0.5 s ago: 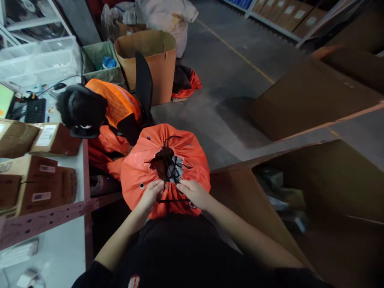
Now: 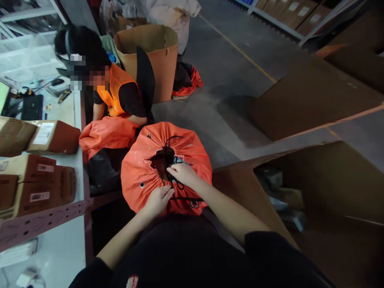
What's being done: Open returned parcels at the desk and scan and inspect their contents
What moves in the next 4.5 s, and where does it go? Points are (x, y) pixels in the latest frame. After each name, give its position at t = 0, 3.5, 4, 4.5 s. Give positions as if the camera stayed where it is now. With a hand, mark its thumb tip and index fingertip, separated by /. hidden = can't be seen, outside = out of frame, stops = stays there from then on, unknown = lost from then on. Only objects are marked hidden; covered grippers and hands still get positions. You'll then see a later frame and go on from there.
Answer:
orange drawstring sack: (167, 168) (166, 175) (172, 176) (169, 176)
left hand: (172, 189)/(167, 197) (129, 210)/(131, 210) (154, 181)/(150, 181) (150, 189)/(152, 192)
right hand: (169, 167)/(174, 175) (191, 179)/(186, 175) (190, 208)/(192, 202) (188, 205)/(192, 199)

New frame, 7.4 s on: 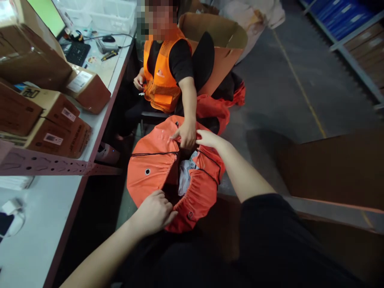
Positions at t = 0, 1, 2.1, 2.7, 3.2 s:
orange drawstring sack: (175, 173) (180, 150) (184, 166) (181, 176) (192, 161)
left hand: (179, 212)/(169, 215) (177, 140)/(170, 145) (180, 201)/(169, 205) (166, 218)/(156, 223) (156, 196)/(146, 200)

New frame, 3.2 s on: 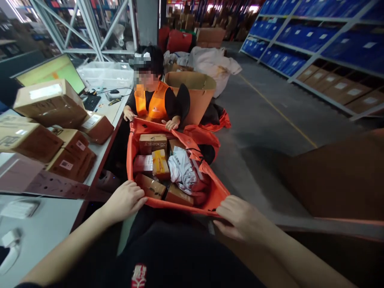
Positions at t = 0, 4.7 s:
orange drawstring sack: (173, 170) (141, 213)
left hand: (146, 200)/(139, 206) (122, 175)/(120, 161)
right hand: (215, 217)/(223, 221) (169, 168)/(171, 170)

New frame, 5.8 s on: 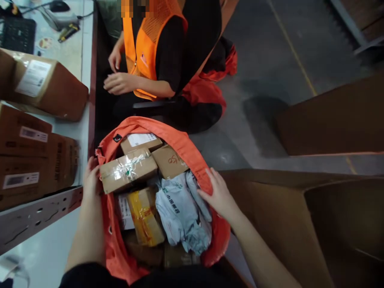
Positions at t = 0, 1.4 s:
orange drawstring sack: (162, 204) (158, 212)
large open cardboard bin: (315, 232) outside
left hand: (101, 165)/(97, 159) outside/(168, 276)
right hand: (200, 185)/(206, 169) (314, 220)/(310, 219)

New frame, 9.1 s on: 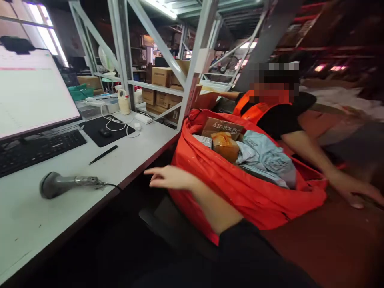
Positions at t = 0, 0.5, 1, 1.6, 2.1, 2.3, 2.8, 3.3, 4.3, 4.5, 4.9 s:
small cardboard parcel with yellow tape: (225, 147) (224, 140) (153, 166) outside outside outside outside outside outside outside outside
gray handheld barcode scanner: (65, 184) (65, 184) (65, 182) (65, 180) (16, 196) (59, 175) (63, 175) stops
slim black utility knife: (104, 154) (104, 154) (104, 154) (104, 154) (104, 154) (104, 154) (104, 154) (104, 154) outside outside outside
right hand: (151, 184)/(146, 173) (212, 141)/(218, 136) unknown

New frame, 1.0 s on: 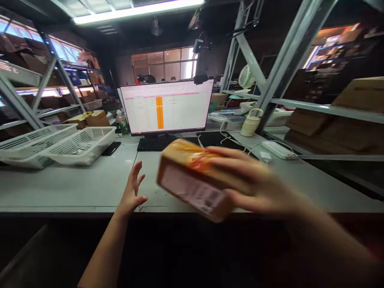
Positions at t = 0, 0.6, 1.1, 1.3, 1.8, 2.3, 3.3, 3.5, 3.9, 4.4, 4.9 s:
small cardboard parcel with yellow tape: (332, 250) (131, 172) (133, 176) (136, 179) (133, 181) (136, 179) (142, 171) (142, 174) (146, 172) stops
gray handheld barcode scanner: (186, 178) (188, 177) (181, 178) (190, 173) (194, 175) stops
slim black utility knife: (218, 168) (218, 168) (218, 168) (218, 168) (218, 168) (218, 168) (165, 165) (162, 171) (167, 181) (163, 178) (186, 173)
left hand: (144, 193)/(140, 164) (120, 171)/(112, 164) (123, 176)/(109, 167) (127, 183)/(108, 173) (125, 185)/(108, 175) (126, 182)/(109, 174) (151, 178)/(149, 166) (147, 186)/(146, 172) (148, 179)/(150, 168) (147, 178)/(151, 167) (146, 175)/(152, 167)

